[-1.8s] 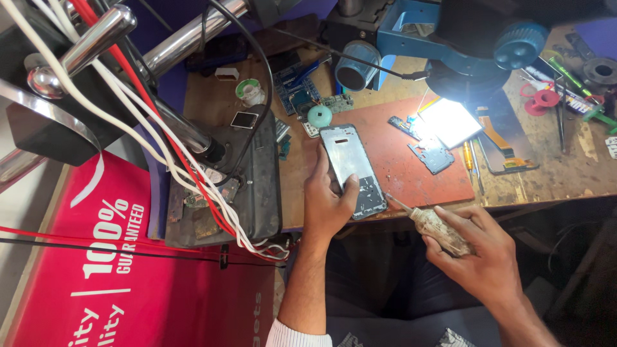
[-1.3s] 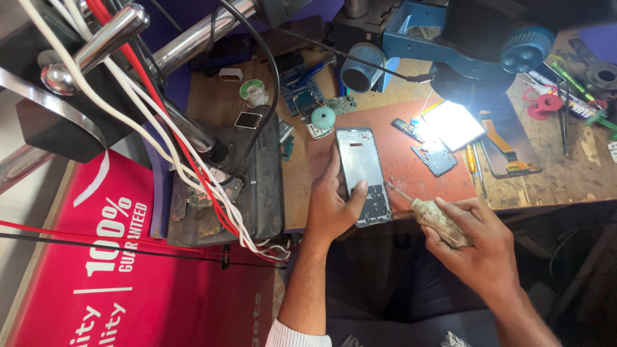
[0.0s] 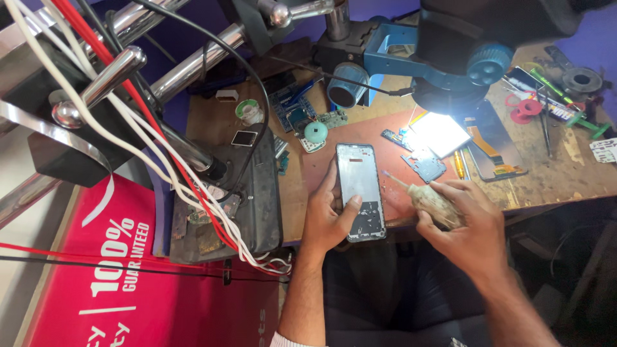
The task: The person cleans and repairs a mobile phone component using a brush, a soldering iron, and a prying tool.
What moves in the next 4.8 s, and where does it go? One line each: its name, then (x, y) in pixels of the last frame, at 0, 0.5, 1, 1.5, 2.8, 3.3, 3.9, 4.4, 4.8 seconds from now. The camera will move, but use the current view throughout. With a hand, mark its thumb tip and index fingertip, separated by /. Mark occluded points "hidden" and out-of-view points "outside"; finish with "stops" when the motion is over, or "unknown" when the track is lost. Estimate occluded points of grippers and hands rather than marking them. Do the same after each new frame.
phone frame with silver plate: (361, 192) (352, 191) (354, 195) (360, 182) (353, 182) stops
grimy squeeze bottle with nozzle: (433, 204) (443, 217) (432, 210) (398, 154) (397, 161) (396, 160) (396, 162) (400, 160) (404, 166)
left hand: (356, 197)/(338, 155) (346, 196)/(335, 152) (347, 200)/(339, 156) (351, 184)/(331, 157) (494, 298)/(462, 285) (485, 315)/(457, 285) (481, 326)/(470, 305) (402, 206)/(331, 181) (372, 212)/(324, 186)
right hand: (423, 212)/(434, 183) (433, 225)/(444, 193) (425, 218)/(434, 186) (396, 162)/(409, 130) (386, 173)/(406, 141) (385, 173)/(405, 139) (385, 174)/(406, 142) (385, 172)/(407, 136) (392, 176)/(405, 146)

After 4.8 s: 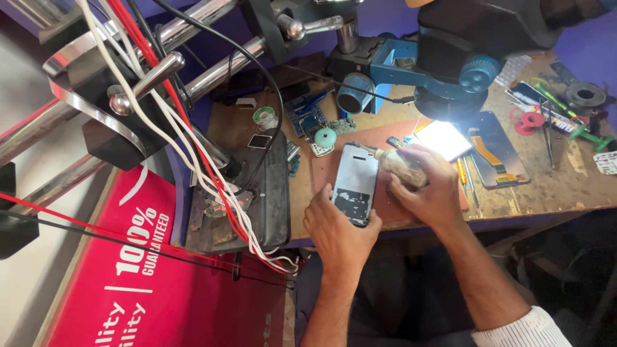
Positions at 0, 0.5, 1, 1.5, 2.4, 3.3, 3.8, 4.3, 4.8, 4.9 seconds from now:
grimy squeeze bottle with nozzle: (402, 168) (396, 168) (399, 169) (404, 171) (420, 201) (423, 257) (415, 257) (427, 254) (581, 173) (610, 151)
left hand: (373, 211)/(328, 185) (368, 214)/(328, 188) (368, 214)/(327, 189) (368, 213)/(327, 190) (376, 220)/(326, 193) (363, 225)/(327, 197) (363, 224)/(329, 198) (364, 224)/(328, 198) (352, 200)/(319, 178) (358, 199)/(321, 175)
right hand: (391, 177)/(403, 148) (385, 176)/(396, 150) (387, 176)/(401, 151) (393, 177)/(404, 154) (412, 206)/(424, 183) (416, 265)/(428, 237) (407, 265)/(418, 236) (420, 262)/(432, 234) (577, 180)/(615, 167) (599, 153)/outside

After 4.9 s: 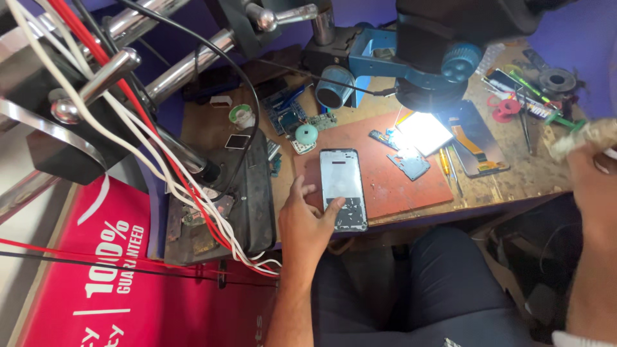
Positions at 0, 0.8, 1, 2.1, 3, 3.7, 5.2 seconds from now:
phone frame with silver plate: (343, 189) (324, 192) (324, 192) (328, 193) (333, 180) stops
grimy squeeze bottle with nozzle: (584, 140) hidden hidden hidden (560, 139) stops
green toothbrush: hidden hidden hidden hidden (404, 194) (408, 207) (367, 189)
left hand: (340, 201)/(301, 177) (315, 188)/(303, 175) (315, 189)/(304, 176) (317, 190)/(308, 177) (344, 181)/(307, 166) (336, 182)/(302, 165) (332, 181)/(312, 165)
right hand: (572, 141)/(599, 127) (324, 124)/(324, 106) (328, 119)/(329, 107) (353, 127)/(367, 100) (430, 216)/(433, 207) (440, 229)/(440, 221) (395, 214)/(370, 180)

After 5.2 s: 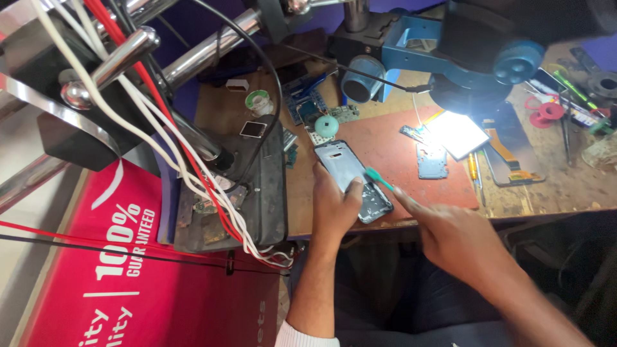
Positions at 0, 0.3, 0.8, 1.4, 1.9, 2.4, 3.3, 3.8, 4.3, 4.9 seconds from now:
phone frame with silver plate: (353, 180) (353, 180) (355, 181) (354, 180) (355, 180) (355, 182) (355, 182) (355, 170) (371, 209) (374, 199)
green toothbrush: (393, 190) (397, 196) (410, 213) (360, 152) (361, 153) (371, 158) (474, 225) (485, 230) (453, 223) (393, 177)
left hand: (356, 179)/(335, 159) (355, 179)/(334, 160) (356, 179)/(336, 159) (356, 178)/(335, 160) (359, 180)/(335, 158) (357, 179)/(336, 155) (358, 180)/(335, 159) (344, 181)/(315, 155) (364, 173)/(358, 165) (360, 162)/(353, 164)
right hand: (422, 219)/(399, 181) (434, 236)/(403, 189) (447, 250)/(413, 206) (379, 181)/(355, 152) (379, 180)/(357, 159) (392, 184)/(374, 157) (493, 275)/(481, 239) (512, 277)/(505, 236) (469, 258)/(473, 211) (417, 210)/(393, 165)

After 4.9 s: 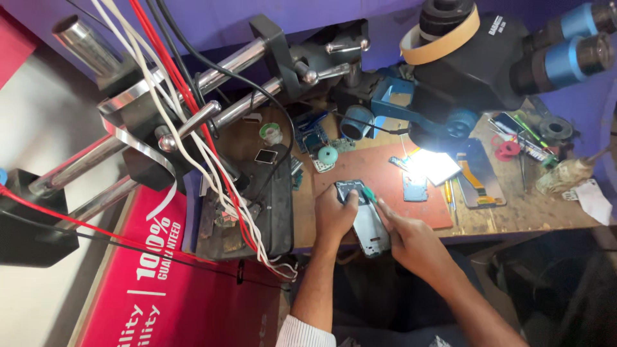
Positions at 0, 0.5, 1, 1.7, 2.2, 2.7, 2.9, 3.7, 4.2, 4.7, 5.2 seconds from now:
phone frame with silver plate: (364, 218) (362, 217) (360, 215) (359, 213) (361, 216) (354, 220) (346, 199) (358, 216) (362, 217) (361, 216) (350, 209)
green toothbrush: (377, 202) (369, 190) (364, 190) (366, 191) (389, 228) (381, 211) (362, 204) (358, 190) (387, 225) (366, 189) (402, 219)
left hand: (354, 189)/(349, 189) (350, 192)/(347, 184) (350, 191)/(345, 184) (349, 190)/(345, 188) (349, 192)/(346, 193) (357, 192)/(352, 194) (381, 192)/(374, 194) (348, 191)/(346, 194) (349, 191)/(347, 195) (351, 190)/(348, 190) (335, 188)/(336, 185)
right hand: (394, 228)/(377, 193) (383, 211)/(372, 183) (384, 222)/(370, 183) (385, 219)/(368, 183) (416, 267)/(393, 221) (392, 249)/(386, 215) (372, 228)/(363, 201) (378, 214)/(363, 184) (417, 258)/(389, 214) (386, 219)/(370, 181) (420, 257)/(405, 214)

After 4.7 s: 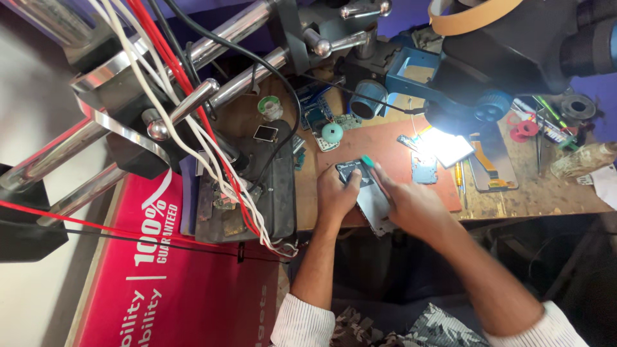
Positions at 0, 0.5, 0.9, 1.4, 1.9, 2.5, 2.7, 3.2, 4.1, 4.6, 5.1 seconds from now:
phone frame with silver plate: (367, 198) (356, 191) (353, 191) (353, 190) (352, 191) (363, 206) stops
green toothbrush: (374, 170) (413, 202) (407, 207) (394, 228) (390, 233) (366, 175) (354, 179) (364, 174) (364, 173) (362, 173) (384, 201)
left hand: (356, 170)/(353, 170) (341, 168)/(341, 165) (335, 169)/(335, 164) (334, 168)/(333, 164) (331, 170)/(333, 167) (356, 176)/(354, 171) stops
right hand: (395, 201)/(378, 161) (431, 242)/(417, 196) (426, 253)/(414, 215) (419, 262)/(405, 212) (418, 264)/(405, 220) (384, 208)/(368, 170) (385, 206)/(365, 169) (392, 202)/(372, 166) (387, 204)/(367, 171) (382, 208)/(365, 171) (409, 233)/(388, 189)

